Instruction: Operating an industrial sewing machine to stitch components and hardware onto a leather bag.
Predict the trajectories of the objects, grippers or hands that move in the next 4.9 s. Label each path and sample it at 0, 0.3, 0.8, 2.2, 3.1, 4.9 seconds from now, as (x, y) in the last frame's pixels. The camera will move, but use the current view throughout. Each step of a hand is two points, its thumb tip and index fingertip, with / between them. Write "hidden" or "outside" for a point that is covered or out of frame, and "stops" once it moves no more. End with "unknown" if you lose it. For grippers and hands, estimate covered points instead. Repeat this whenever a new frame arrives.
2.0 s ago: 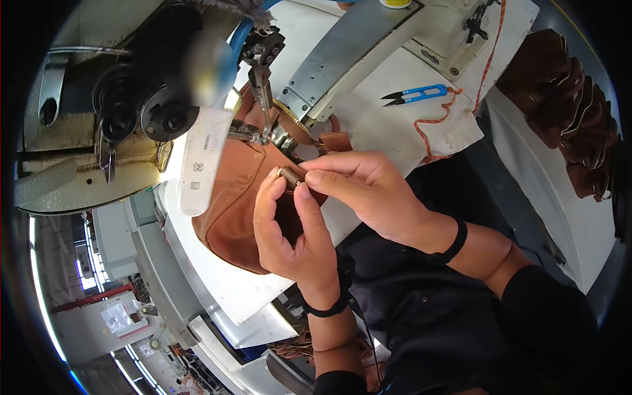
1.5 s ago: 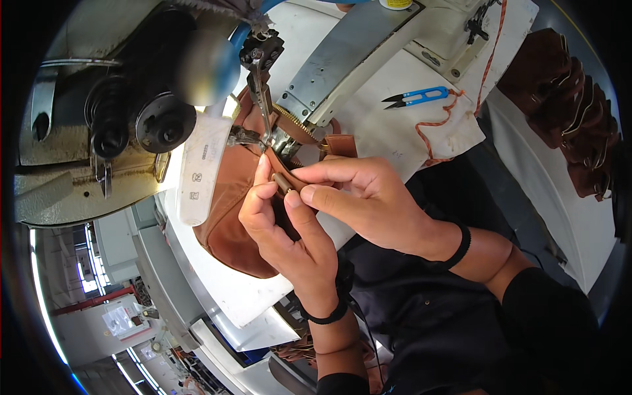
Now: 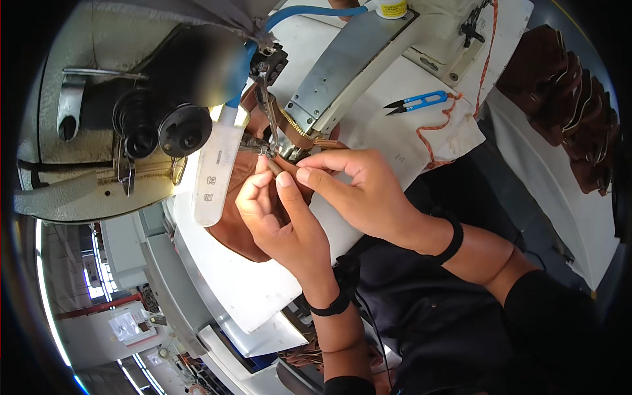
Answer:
small leather tab with brass ring: (275, 169) (274, 165) (272, 167) (260, 160) hidden (264, 156)
left hand: (282, 177)/(266, 172) (281, 174)/(263, 166) (278, 170)/(264, 163) (271, 180)/(252, 167) (259, 207)/(250, 197) (302, 197)/(290, 171)
right hand: (304, 172)/(300, 171) (303, 166)/(298, 170) (303, 166)/(298, 166) (299, 168)/(295, 157) (315, 172)/(322, 133) (312, 178)/(308, 189)

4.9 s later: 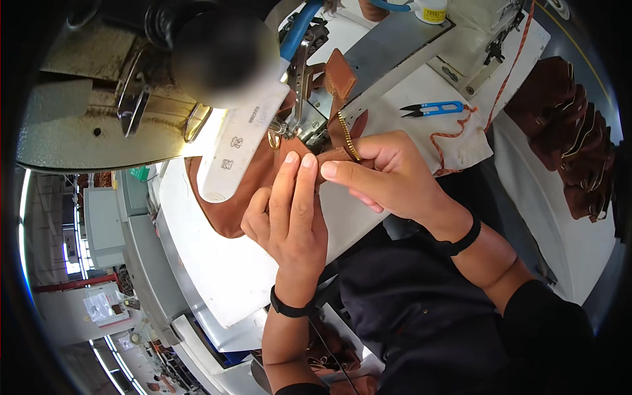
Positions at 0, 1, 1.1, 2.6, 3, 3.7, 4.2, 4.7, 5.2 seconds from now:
brown leather zippered bag: (257, 173) (265, 153) (266, 152) (222, 173) (212, 169) (243, 173) (232, 185) (253, 155) (252, 151)
left hand: (308, 188)/(302, 158) (296, 170)/(290, 147) (297, 170)/(291, 147) (291, 172)/(294, 140) (280, 165)/(286, 140) (301, 170)/(297, 144) (286, 167)/(291, 144) stops
right hand: (328, 167)/(320, 179) (311, 135)/(321, 170) (313, 129)/(337, 170) (318, 105)/(309, 109) (301, 101)/(331, 135) (303, 124)/(312, 98) (309, 120)/(316, 97) (309, 114)/(312, 93) (306, 111)/(311, 93)

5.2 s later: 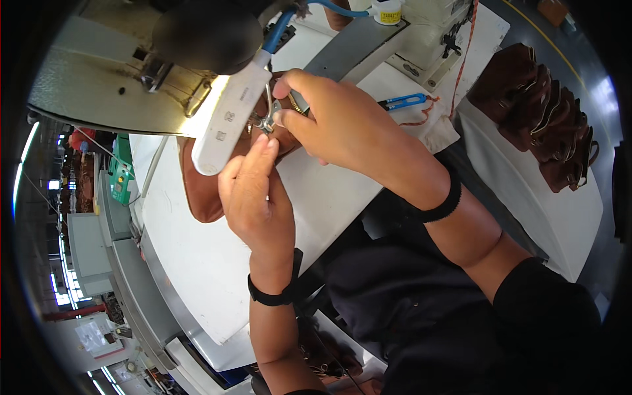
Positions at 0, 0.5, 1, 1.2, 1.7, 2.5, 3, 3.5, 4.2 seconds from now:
brown leather zippered bag: (235, 150) (206, 170) (246, 148) (259, 145) (276, 126) (272, 132) (264, 136) (267, 132) (273, 120)
left hand: (267, 165)/(271, 142) (268, 165)/(276, 139) (298, 193)/(245, 160) (308, 167)/(238, 139) (309, 138)/(231, 117) (290, 146)/(229, 121) (269, 172)/(265, 155) (276, 169)/(274, 142) (281, 158)/(281, 134)
right hand: (283, 110)/(287, 95) (291, 112)/(291, 94) (312, 99)/(310, 99) (291, 109)/(302, 117) (282, 80)/(284, 64) (262, 96)/(279, 74) (274, 89)/(294, 73) (277, 90)/(296, 75) (281, 90)/(297, 72)

